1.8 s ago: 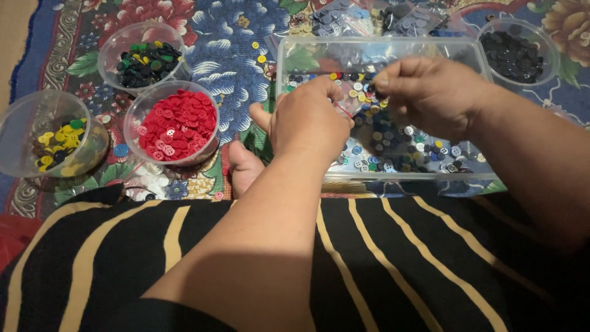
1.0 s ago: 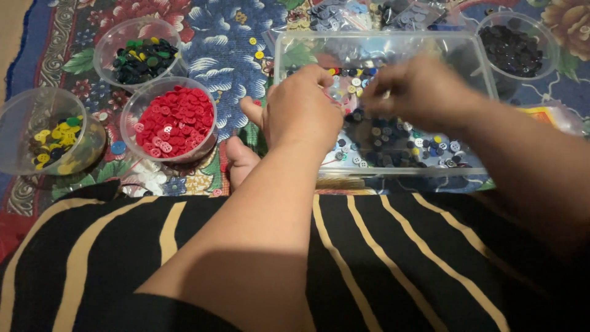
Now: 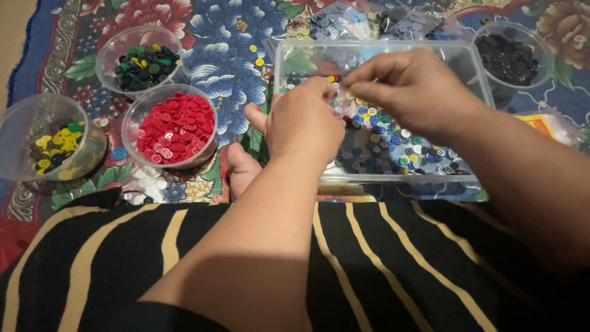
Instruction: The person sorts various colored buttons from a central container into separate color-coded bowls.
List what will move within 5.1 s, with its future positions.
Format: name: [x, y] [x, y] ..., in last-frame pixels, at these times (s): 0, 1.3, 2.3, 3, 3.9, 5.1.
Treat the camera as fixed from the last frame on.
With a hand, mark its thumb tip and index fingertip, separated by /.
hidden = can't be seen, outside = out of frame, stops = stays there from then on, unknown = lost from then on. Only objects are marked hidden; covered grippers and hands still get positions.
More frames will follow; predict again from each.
small clear zip bag of dark buttons: [342, 101] [342, 108] [342, 107] [346, 103] [355, 112] [352, 121]
left hand: [334, 117]/[336, 102] [334, 120]/[343, 103] [338, 114]/[343, 102] [338, 116]/[344, 108] [347, 117]/[340, 133] [349, 127]/[355, 127]
right hand: [358, 94]/[350, 91] [410, 100]/[404, 98] [383, 119]/[385, 114] [357, 86]/[352, 86] [387, 103]/[389, 99] [378, 109]/[382, 114]

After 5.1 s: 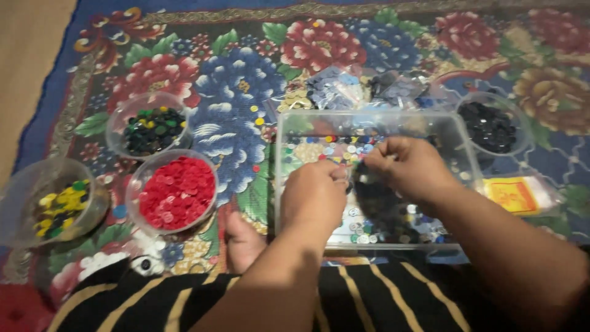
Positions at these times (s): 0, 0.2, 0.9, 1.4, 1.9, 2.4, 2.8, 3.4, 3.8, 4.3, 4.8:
small clear zip bag of dark buttons: [343, 175] [362, 178] [352, 183] [356, 185] [355, 181] [352, 182] stops
left hand: [340, 182]/[346, 181] [353, 190]/[357, 189] [347, 192]/[351, 190] [355, 197]/[356, 188] [350, 195]/[349, 193] [351, 197]/[349, 193] [352, 195]/[350, 191] [346, 195]/[349, 193] [350, 192]/[348, 186] stops
right hand: [368, 162]/[372, 165] [372, 164]/[373, 165] [419, 179]/[417, 171] [405, 188]/[401, 183] [367, 179]/[367, 174] [417, 177]/[413, 168] [400, 174]/[404, 174] [356, 189]/[354, 192] [407, 171]/[409, 164] [393, 181]/[395, 177] [399, 182]/[398, 176]

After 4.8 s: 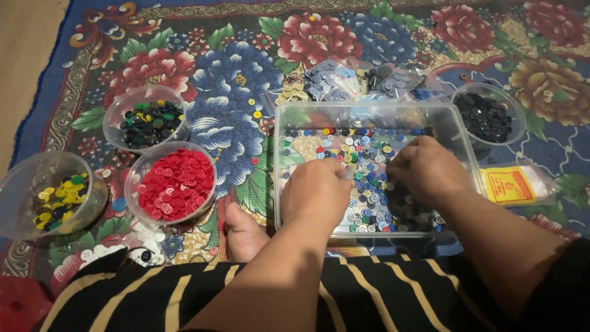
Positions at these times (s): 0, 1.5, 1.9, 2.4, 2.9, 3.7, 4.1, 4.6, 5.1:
small clear zip bag of dark buttons: [347, 173] [343, 172] [341, 173] [344, 173] [345, 174] [344, 170] [344, 154] [345, 153] [360, 175]
left hand: [347, 182]/[344, 177] [342, 184]/[339, 181] [342, 182]/[339, 183] [342, 183]/[340, 186] [343, 185]/[343, 183] [345, 181]/[343, 180] [351, 158]/[348, 155] [343, 155]/[342, 146] [359, 182]/[351, 174]
right hand: [396, 173]/[395, 168] [397, 159]/[388, 145] [388, 145]/[373, 135] [399, 147]/[389, 137] [391, 142]/[387, 134] [389, 127]/[392, 129] [397, 131]/[394, 146] [410, 142]/[405, 160] [379, 149]/[386, 164]

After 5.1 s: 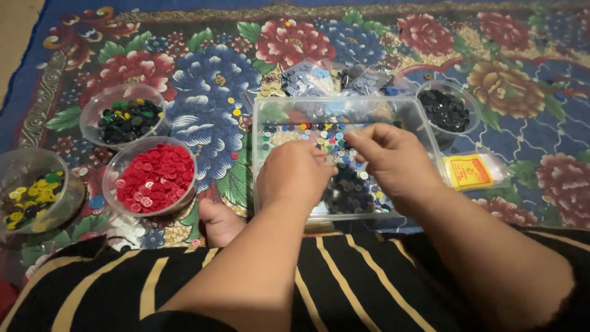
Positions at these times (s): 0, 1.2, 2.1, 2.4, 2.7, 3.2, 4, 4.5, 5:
small clear zip bag of dark buttons: [328, 162] [337, 153] [328, 143] [323, 146] [323, 146] [316, 161] [316, 148] stops
left hand: [327, 169]/[321, 163] [322, 170]/[318, 151] [308, 170]/[314, 150] [306, 166]/[311, 147] [306, 166]/[312, 147] [318, 168]/[313, 159] [319, 156]/[312, 157] stops
right hand: [344, 136]/[351, 151] [366, 124]/[364, 125] [356, 114]/[354, 114] [341, 124]/[339, 122] [337, 128]/[332, 124] [321, 153]/[322, 164] [342, 137]/[339, 129] [339, 140]/[341, 138] [336, 137]/[340, 134]

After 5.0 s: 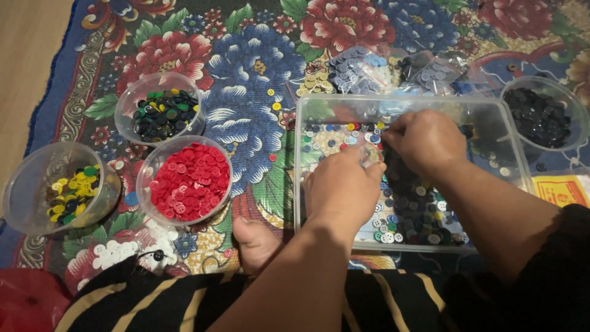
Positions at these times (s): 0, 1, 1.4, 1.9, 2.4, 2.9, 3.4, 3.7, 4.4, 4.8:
small clear zip bag of dark buttons: [371, 156] [364, 158] [368, 155] [369, 157] [368, 155] [371, 155] [372, 155] [369, 151] [383, 149] [388, 179]
left hand: [378, 166]/[367, 161] [368, 166]/[356, 161] [378, 158]/[361, 159] [377, 160]/[362, 158] [377, 161]/[361, 155] [378, 161]/[363, 155] [380, 159]/[361, 153] [380, 160]/[365, 156] [390, 171]/[369, 160] [387, 197]/[383, 179]
right hand: [392, 138]/[396, 134] [360, 155]/[362, 155] [402, 139]/[386, 125] [421, 139]/[410, 129] [411, 133]/[405, 128] [390, 137]/[389, 128] [389, 128]/[396, 130] [373, 134]/[371, 125] [404, 140]/[406, 144] [393, 179]/[397, 201]

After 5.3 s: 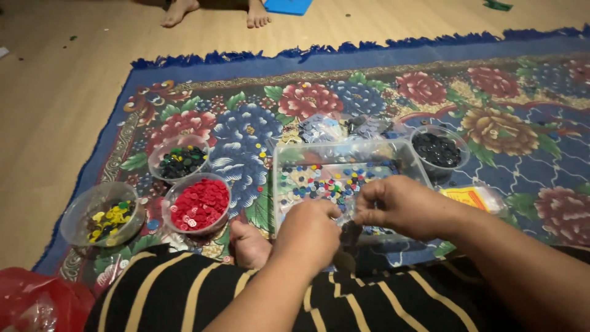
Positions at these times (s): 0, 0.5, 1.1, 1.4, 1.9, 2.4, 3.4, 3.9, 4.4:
small clear zip bag of dark buttons: [347, 224] [345, 222] [332, 211] [338, 210] [339, 215] [336, 214] [345, 215] [339, 199] [338, 172]
left hand: [334, 232]/[339, 219] [339, 233]/[338, 222] [328, 223]/[330, 217] [326, 226]/[330, 220] [325, 232]/[328, 225] [336, 209]/[335, 204] [339, 205]/[341, 203] [333, 188]/[334, 188] [331, 191]/[330, 190]
right hand: [358, 222]/[368, 223] [359, 216]/[367, 213] [339, 212]/[337, 207] [349, 198]/[347, 206] [351, 201]/[343, 194] [347, 199]/[346, 196] [349, 198]/[356, 206] [350, 188]/[350, 196] [353, 177]/[353, 190]

